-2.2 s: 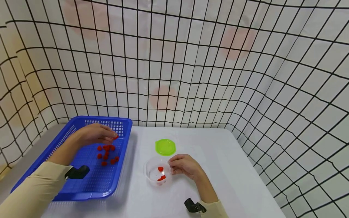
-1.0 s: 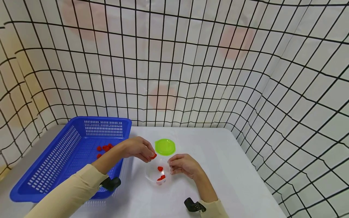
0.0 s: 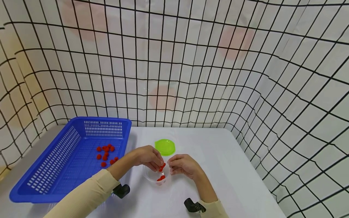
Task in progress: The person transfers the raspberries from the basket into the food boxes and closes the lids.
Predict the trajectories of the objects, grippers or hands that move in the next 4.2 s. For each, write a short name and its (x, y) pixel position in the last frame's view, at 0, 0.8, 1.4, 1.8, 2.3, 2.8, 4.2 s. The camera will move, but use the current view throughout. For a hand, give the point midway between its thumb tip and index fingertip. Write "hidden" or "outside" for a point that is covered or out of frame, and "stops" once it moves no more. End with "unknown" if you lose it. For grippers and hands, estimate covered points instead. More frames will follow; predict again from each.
red raspberry: (163, 165) (159, 173) stops
left hand: (166, 163) (165, 163) (158, 151) (141, 136) (119, 134) (104, 138) (100, 153)

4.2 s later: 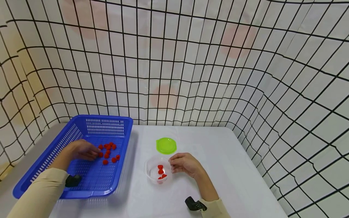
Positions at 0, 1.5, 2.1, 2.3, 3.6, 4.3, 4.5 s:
red raspberry: (101, 154) (99, 151) (107, 139) (114, 134) (163, 156) (164, 163) (164, 163)
left hand: (102, 151) (101, 149) (110, 138) (117, 134) (166, 155) (167, 161) (167, 161)

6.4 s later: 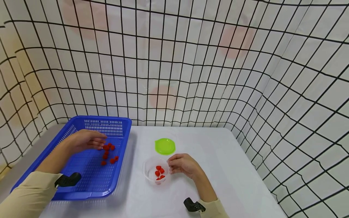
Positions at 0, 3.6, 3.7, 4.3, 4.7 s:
left hand: (110, 137) (101, 147) stops

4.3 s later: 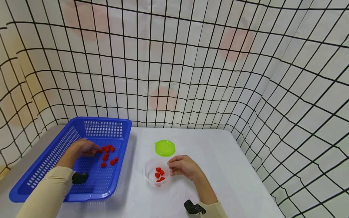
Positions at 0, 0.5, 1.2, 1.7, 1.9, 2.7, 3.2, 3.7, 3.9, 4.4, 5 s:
red raspberry: (100, 150) (100, 149) (101, 140) (124, 135) (136, 139) (156, 158) (157, 161) (156, 159) (156, 160) (150, 178) (150, 178)
left hand: (101, 149) (102, 148) (106, 140) (127, 134) (139, 138) (160, 155) (161, 158) (160, 157) (160, 157) (160, 156) (151, 139)

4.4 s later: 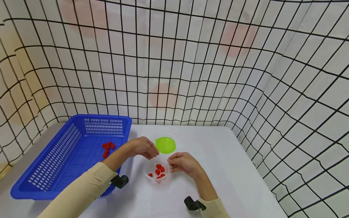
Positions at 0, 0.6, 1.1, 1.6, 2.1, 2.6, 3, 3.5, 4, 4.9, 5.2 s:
red raspberry: (104, 145) (104, 145) (104, 145) (104, 145) (104, 145) (104, 145) (104, 145) (104, 146) (102, 140) (130, 125) (145, 134)
left hand: (160, 154) (151, 137) (123, 130) (108, 135) (102, 139) (103, 144) (105, 144) (105, 145) (105, 140) (133, 125) (147, 132)

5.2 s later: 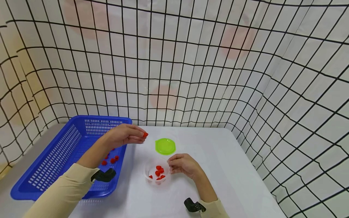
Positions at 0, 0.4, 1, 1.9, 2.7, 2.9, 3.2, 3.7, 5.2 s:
red raspberry: (145, 135) (154, 142) (155, 155) (155, 158) (151, 173) stops
left hand: (147, 133) (156, 139) (160, 152) (160, 155) (158, 148) (153, 140) (140, 130) (120, 134) (108, 154)

